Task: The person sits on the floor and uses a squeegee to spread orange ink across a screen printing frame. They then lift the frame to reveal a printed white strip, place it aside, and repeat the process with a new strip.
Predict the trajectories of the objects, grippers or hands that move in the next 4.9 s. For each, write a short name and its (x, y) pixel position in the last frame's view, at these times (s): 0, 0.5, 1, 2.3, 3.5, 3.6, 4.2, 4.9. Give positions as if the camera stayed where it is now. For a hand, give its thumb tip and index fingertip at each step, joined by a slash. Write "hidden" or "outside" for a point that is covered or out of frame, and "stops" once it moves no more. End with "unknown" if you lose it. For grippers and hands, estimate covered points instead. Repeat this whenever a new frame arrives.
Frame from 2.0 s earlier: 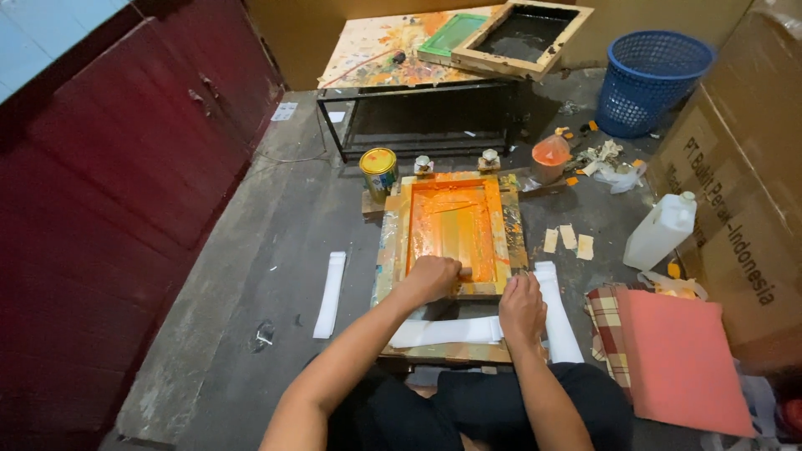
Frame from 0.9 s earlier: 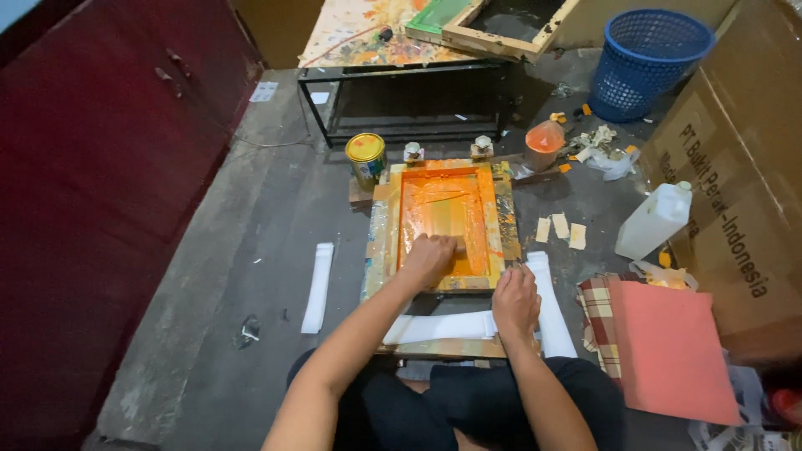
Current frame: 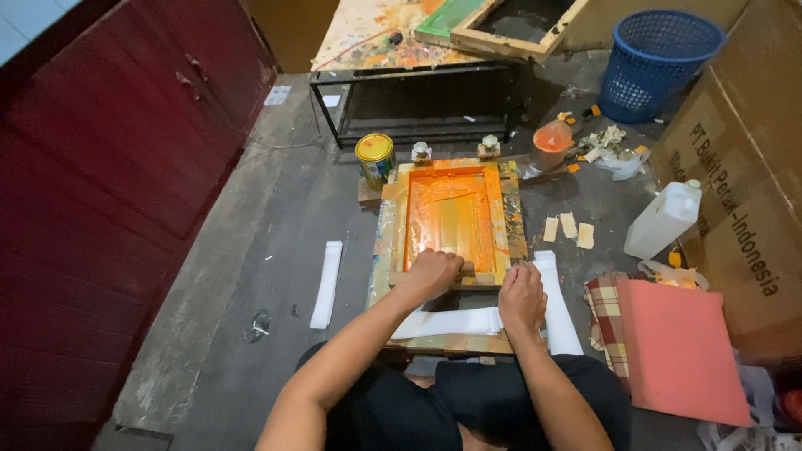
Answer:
wooden squeegee: (456, 267) (452, 220) (449, 225) (443, 246) (453, 269) (454, 272) (454, 220) (451, 232)
left hand: (454, 271)/(455, 266) (457, 230)/(456, 220) (451, 232)/(450, 226) (448, 256)/(444, 252) (454, 275)/(456, 270) (451, 276)/(453, 272) (452, 234)/(456, 223) (454, 238)/(453, 233)

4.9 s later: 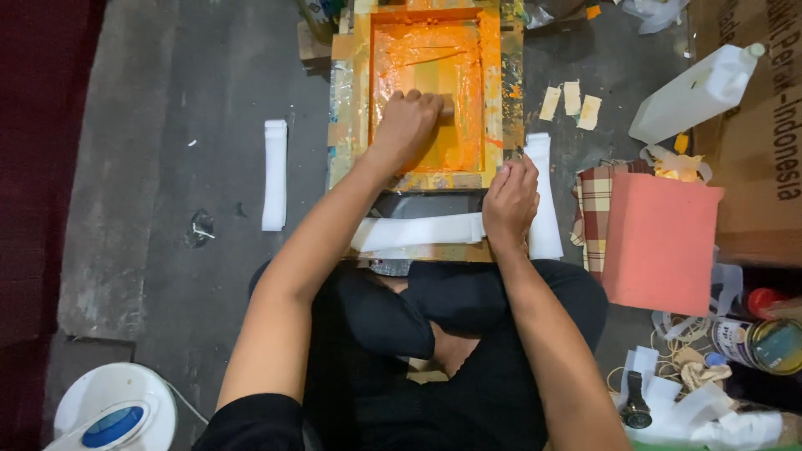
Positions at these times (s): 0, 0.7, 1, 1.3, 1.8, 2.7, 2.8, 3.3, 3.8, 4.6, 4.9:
wooden squeegee: (434, 109) (434, 171) (431, 160) (426, 103) (436, 90) (433, 172) (431, 166) (432, 80) (437, 120) (436, 170) (422, 121)
left hand: (437, 117)/(436, 111) (430, 180)/(434, 169) (426, 170)/(428, 162) (428, 113)/(425, 105) (443, 98)/(438, 89) (426, 178)/(438, 168) (427, 176)/(436, 162) (439, 94)/(436, 82) (443, 129)/(446, 115) (433, 179)/(442, 164) (432, 134)/(432, 120)

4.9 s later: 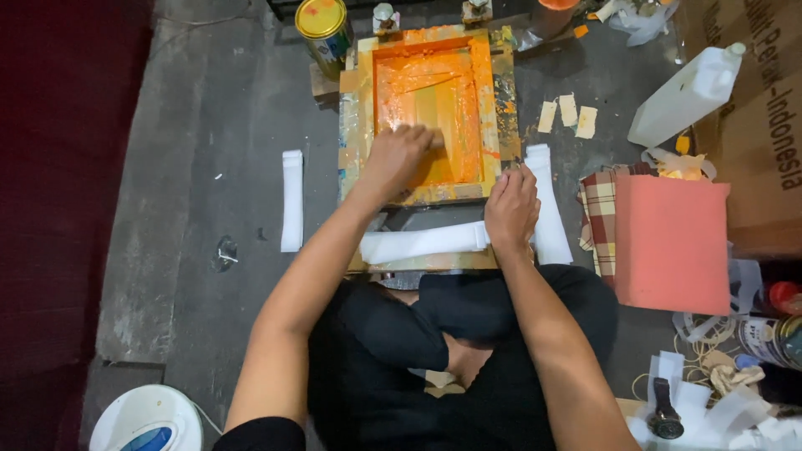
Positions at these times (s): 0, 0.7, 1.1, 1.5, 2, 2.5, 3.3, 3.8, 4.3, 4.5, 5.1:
wooden squeegee: (424, 140) (436, 108) (435, 155) (434, 183) (415, 130) (430, 100) (433, 175) (429, 171) (426, 98) (427, 104) (433, 165)
left hand: (433, 151)/(433, 139) (440, 114)/(438, 98) (439, 164)/(438, 154) (430, 193)/(441, 181) (413, 129)/(417, 131) (437, 107)/(437, 91) (434, 182)/(442, 172) (425, 182)/(433, 168) (428, 98)/(433, 97) (430, 112)/(434, 94) (437, 168)/(441, 162)

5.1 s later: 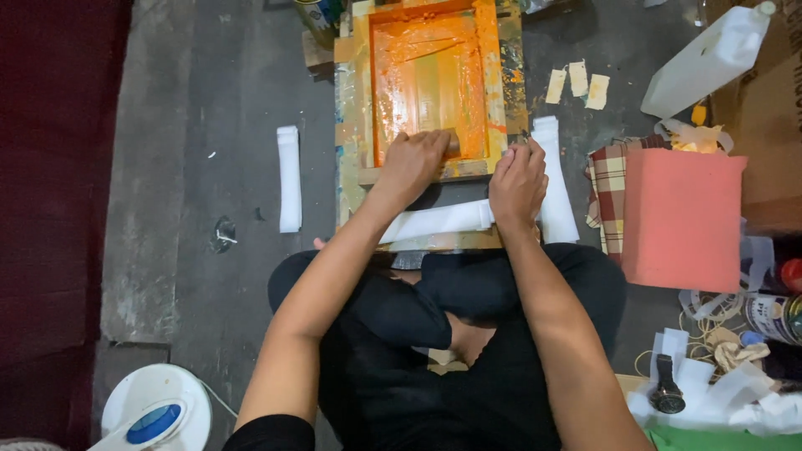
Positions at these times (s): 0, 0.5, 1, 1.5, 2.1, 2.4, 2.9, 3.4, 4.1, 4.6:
wooden squeegee: (437, 144) (439, 160) (438, 161) (459, 125) (487, 118) stops
orange-inked screen printing frame: (429, 90) (429, 90) (429, 90) (429, 90) (429, 90) (429, 90) (430, 89) (426, 88) (427, 45) (432, 30)
left hand: (441, 147)/(445, 140) (434, 168)/(448, 158) (424, 181)/(427, 163) (463, 112)/(469, 87) (501, 125)/(504, 86) (447, 155)/(436, 121) (383, 189)/(379, 162) (376, 194)/(370, 169) (359, 107)/(345, 78) (352, 88)/(342, 56)
right hand: (509, 150)/(510, 151) (510, 150)/(512, 149) (508, 150)/(510, 151) (506, 154)/(509, 153) (501, 157)/(508, 151) (501, 155)/(504, 156) (507, 171)/(504, 160) (507, 158)/(508, 150) (467, 180)/(471, 159) (438, 186)/(439, 168)

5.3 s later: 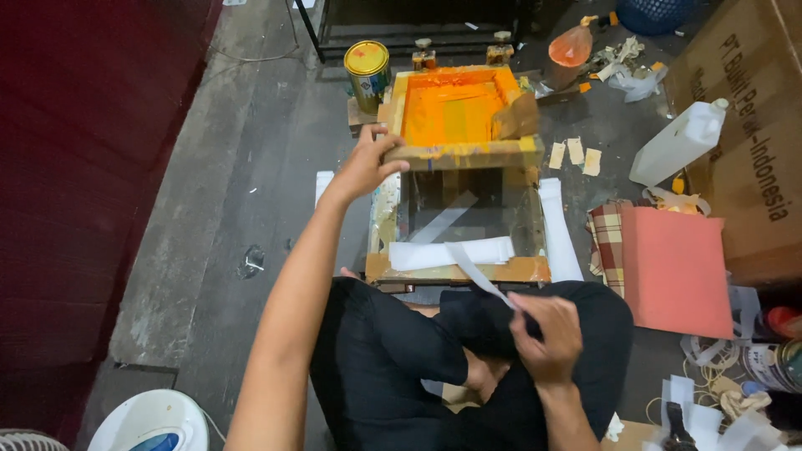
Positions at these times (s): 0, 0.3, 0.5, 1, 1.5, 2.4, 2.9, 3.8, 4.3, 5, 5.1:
orange-inked screen printing frame: (456, 115) (453, 140) (454, 143) (446, 135) stops
translucent white strip: (479, 276) (487, 310) (461, 321) (436, 278) (350, 278) (307, 230) (311, 211) (310, 213) (309, 203) stops
left hand: (404, 166)/(401, 146) (407, 206)/(404, 191) (408, 213)/(406, 197) (374, 208)/(368, 222) (345, 272)/(363, 284) (281, 265)/(276, 260) (298, 243)/(290, 241) (304, 242)/(293, 238) (299, 231)/(280, 223) (413, 254)/(417, 223) (416, 252)/(417, 227)
right hand: (517, 308)/(514, 297) (520, 349)/(522, 338) (503, 347)/(505, 333) (460, 323)/(465, 305) (359, 289)/(368, 269) (306, 201)/(306, 198) (305, 177)/(307, 166) (306, 183)/(302, 162) (470, 218)/(460, 192) (475, 249)/(480, 223) (475, 254)/(479, 224)

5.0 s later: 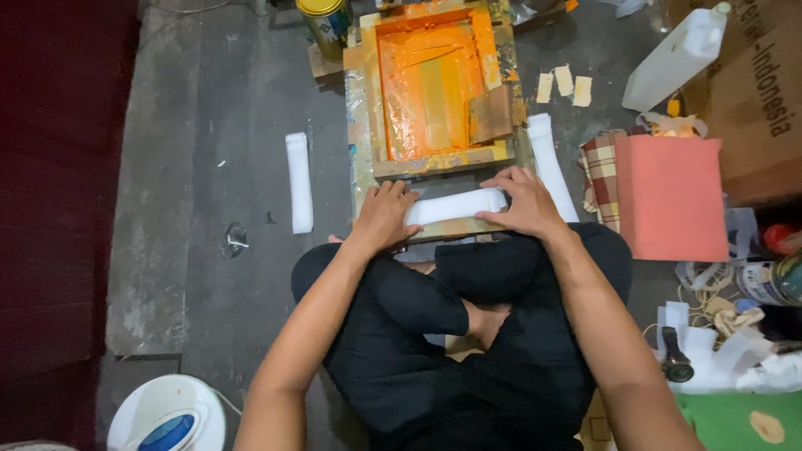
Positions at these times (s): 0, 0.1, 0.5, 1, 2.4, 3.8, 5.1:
orange-inked screen printing frame: (435, 90) (435, 90) (435, 90) (435, 90) (435, 90) (435, 90) (431, 31)
translucent white strip: hidden hidden hidden (452, 208) (453, 206) (625, 116) (574, 137)
left hand: (415, 228)/(415, 195) (418, 226)/(416, 199) (419, 225)/(417, 200) (419, 226)/(418, 202) (417, 226)/(415, 202) (387, 176)/(388, 154) (373, 77)/(363, 59)
right hand: (479, 215)/(482, 186) (480, 221)/(482, 188) (478, 214)/(482, 189) (489, 202)/(495, 200) (494, 200)/(495, 192) (622, 167)/(636, 164) (600, 177)/(605, 172)

